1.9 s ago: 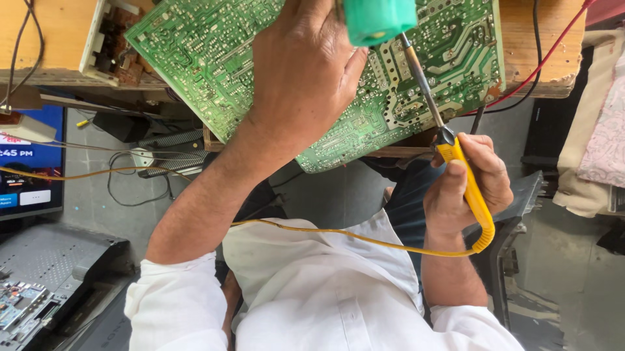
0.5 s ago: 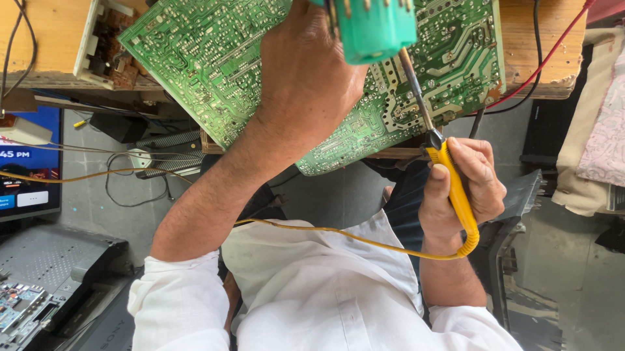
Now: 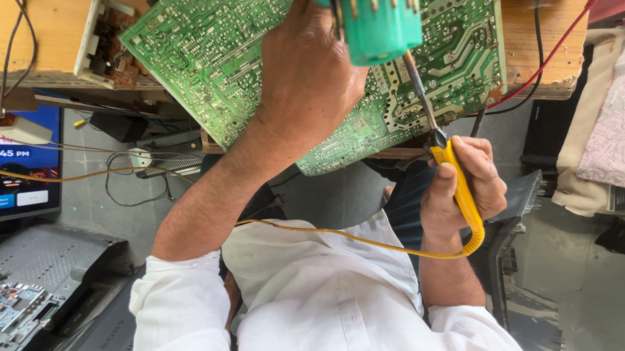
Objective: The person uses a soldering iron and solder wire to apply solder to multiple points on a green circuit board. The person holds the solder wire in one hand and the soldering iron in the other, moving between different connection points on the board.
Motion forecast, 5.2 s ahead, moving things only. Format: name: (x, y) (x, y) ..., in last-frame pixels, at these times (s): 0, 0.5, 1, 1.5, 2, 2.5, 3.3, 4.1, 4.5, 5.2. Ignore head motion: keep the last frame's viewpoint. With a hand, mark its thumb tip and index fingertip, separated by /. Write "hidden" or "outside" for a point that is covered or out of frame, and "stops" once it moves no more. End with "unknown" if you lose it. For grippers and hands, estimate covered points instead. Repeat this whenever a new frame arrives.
yellow-handled soldering iron: (442, 151) (447, 139) (445, 133) (441, 129) (440, 118) (451, 120) (417, 120) (475, 69) (460, 64) (437, 84)
small spool of solder wire: hidden hidden hidden hidden hidden hidden (354, 142) outside outside outside
left hand: (358, 52)/(356, 15) (353, 42)/(351, 16) (350, 43)/(345, 26) (357, 29)/(355, 6) (357, 9)/outside outside (390, 144)/(382, 135) outside outside outside
right hand: (440, 166)/(454, 144) (447, 158)/(461, 135) (442, 149)/(457, 128) (436, 142)/(455, 122) (431, 132)/(453, 111) (449, 146)/(461, 115) (382, 148)/(400, 132) (479, 99)/(478, 77) (470, 75)/(481, 58) (447, 92)/(454, 78)

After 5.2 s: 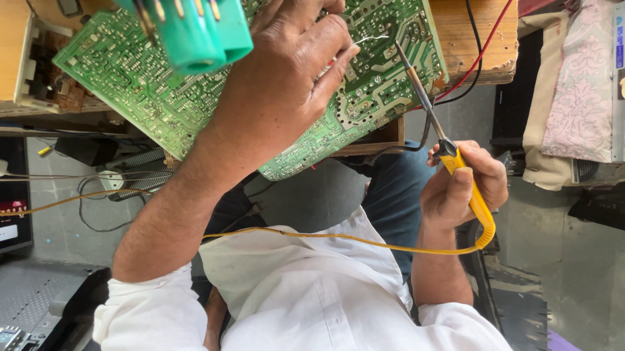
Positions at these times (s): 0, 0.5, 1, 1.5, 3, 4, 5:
yellow-handled soldering iron: (452, 160) (427, 169) (419, 171) (417, 172) (396, 166) (387, 161) (397, 168)
small spool of solder wire: (338, 57) (319, 76) (315, 88) (316, 89) (300, 81) (290, 78) (298, 91)
left hand: (346, 61)/(337, 51) (330, 79)/(320, 70) (326, 89)/(320, 75) (326, 91)/(318, 78) (307, 79)/(300, 67) (296, 73)/(290, 64) (304, 85)/(297, 79)
right hand: (466, 172)/(469, 152) (440, 183)/(443, 162) (429, 186)/(434, 164) (429, 188)/(434, 166) (406, 185)/(412, 159) (397, 177)/(403, 154) (407, 186)/(414, 162)

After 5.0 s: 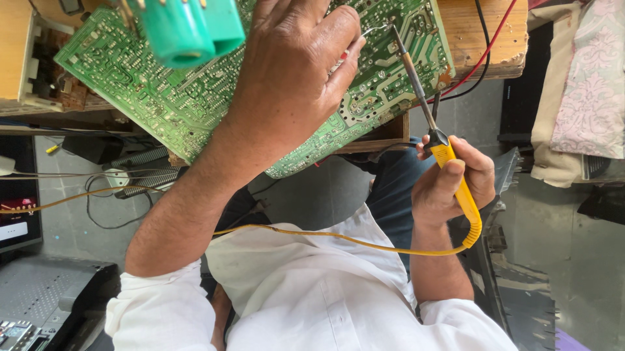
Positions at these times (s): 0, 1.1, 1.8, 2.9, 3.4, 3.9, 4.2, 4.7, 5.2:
yellow-handled soldering iron: (442, 152) (448, 151) (445, 152) (435, 144) (435, 139) (427, 138) (445, 145) (446, 168) (445, 176)
small spool of solder wire: (345, 55) (349, 47) (339, 48) (337, 44) (337, 37) (325, 40) (349, 120) (396, 280) (354, 209)
left hand: (352, 47)/(346, 38) (359, 38)/(353, 28) (349, 38)/(345, 27) (345, 34)/(343, 23) (347, 29)/(342, 19) (333, 34)/(327, 28) (386, 130)/(386, 121) (405, 307)/(444, 298) (361, 226)/(369, 211)
right hand: (457, 170)/(460, 145) (460, 169)/(466, 142) (463, 172)/(464, 145) (451, 161)/(454, 136) (449, 157)/(452, 132) (441, 156)/(445, 132) (462, 164)/(463, 142) (464, 188)/(465, 162) (449, 201)/(459, 174)

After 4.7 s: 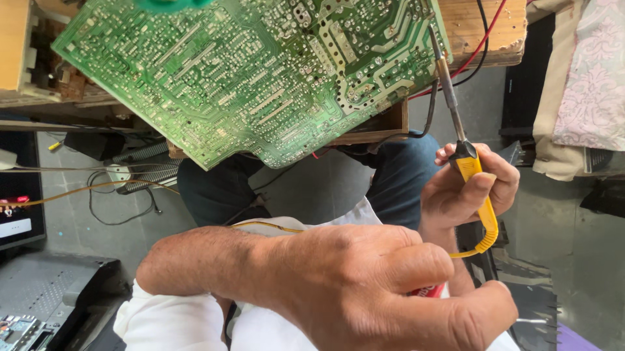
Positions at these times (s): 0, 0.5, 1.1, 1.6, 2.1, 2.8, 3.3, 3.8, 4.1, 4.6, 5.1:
yellow-handled soldering iron: (468, 164) (470, 172) (433, 185) (442, 167) (403, 165) (379, 155) (371, 153) (371, 142) (360, 146) stops
small spool of solder wire: (427, 292) (371, 208) (377, 206) (298, 121) (353, 2) (359, 7) hidden hidden hidden hidden hidden
left hand: (438, 324)/(487, 314) (379, 227)/(389, 210) (376, 225)/(384, 208) (330, 139)/(331, 131) (339, 11)/outside (342, 15)/(338, 8) (336, 18)/(325, 11) (336, 10)/outside (330, 21)/(330, 13) (332, 19)/(333, 11) (328, 23)/(331, 9)
right hand: (489, 186)/(489, 158) (475, 200)/(485, 170) (422, 229)/(417, 192) (421, 190)/(436, 169) (394, 177)/(394, 161) (370, 161)/(371, 150) (359, 160)/(362, 148) (357, 150)/(362, 137) (349, 153)/(352, 141) (348, 153)/(348, 141) (345, 155)/(346, 142)

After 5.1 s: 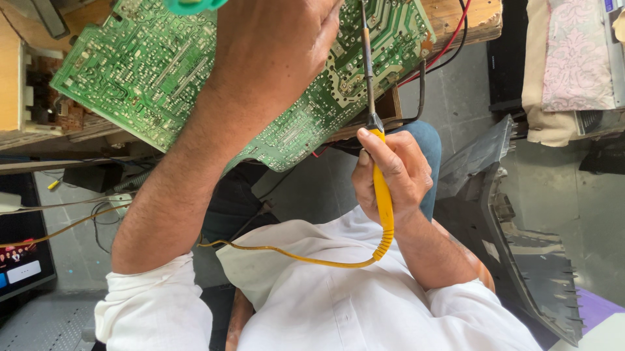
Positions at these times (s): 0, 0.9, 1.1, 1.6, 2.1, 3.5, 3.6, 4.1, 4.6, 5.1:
yellow-handled soldering iron: (376, 135) (374, 134) (373, 134) (374, 132) (400, 133) (413, 111) (414, 109) (416, 102) (423, 102) (426, 105)
left hand: (331, 13)/outside (329, 1)/(320, 0) (328, 2)/outside outside outside outside outside outside outside outside
right hand: (364, 144)/(365, 130) (363, 141)/(364, 129) (361, 141)/(363, 129) (363, 139)/(365, 126) (396, 149)/(394, 132) (419, 124)/(426, 101) (419, 121)/(427, 98) (422, 116)/(430, 91) (428, 112)/(435, 89) (432, 118)/(439, 93)

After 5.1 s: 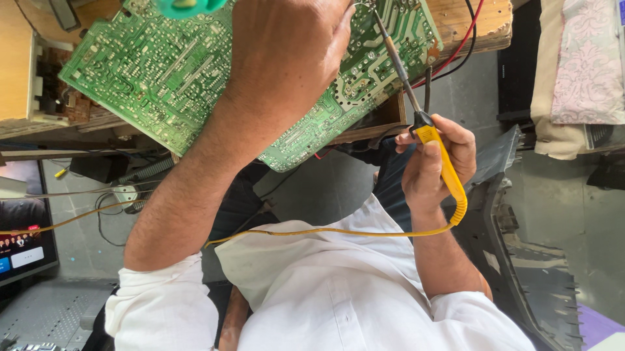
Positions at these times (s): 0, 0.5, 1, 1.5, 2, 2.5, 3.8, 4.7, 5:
yellow-handled soldering iron: (427, 133) (425, 132) (436, 139) (459, 140) (496, 148) (433, 173) (398, 186) (404, 205) (405, 213)
small spool of solder wire: (358, 5) (359, 6) (356, 11) (333, 42) (289, 103) (337, 214) (350, 224) (351, 239) (343, 237)
left hand: (346, 15)/(347, 4) (347, 17)/(348, 6) (346, 18)/(345, 8) (332, 40)/(328, 39) (307, 90)/(301, 85) (351, 207)/(347, 202) (368, 220)/(363, 212) (377, 240)/(372, 231) (369, 242)/(367, 236)
right hand: (432, 145)/(440, 121) (431, 143)/(437, 121) (443, 154)/(447, 128) (464, 158)/(476, 129) (505, 162)/(507, 137) (440, 201)/(438, 172) (380, 213)/(383, 195) (386, 233)/(391, 216) (386, 241)/(392, 223)

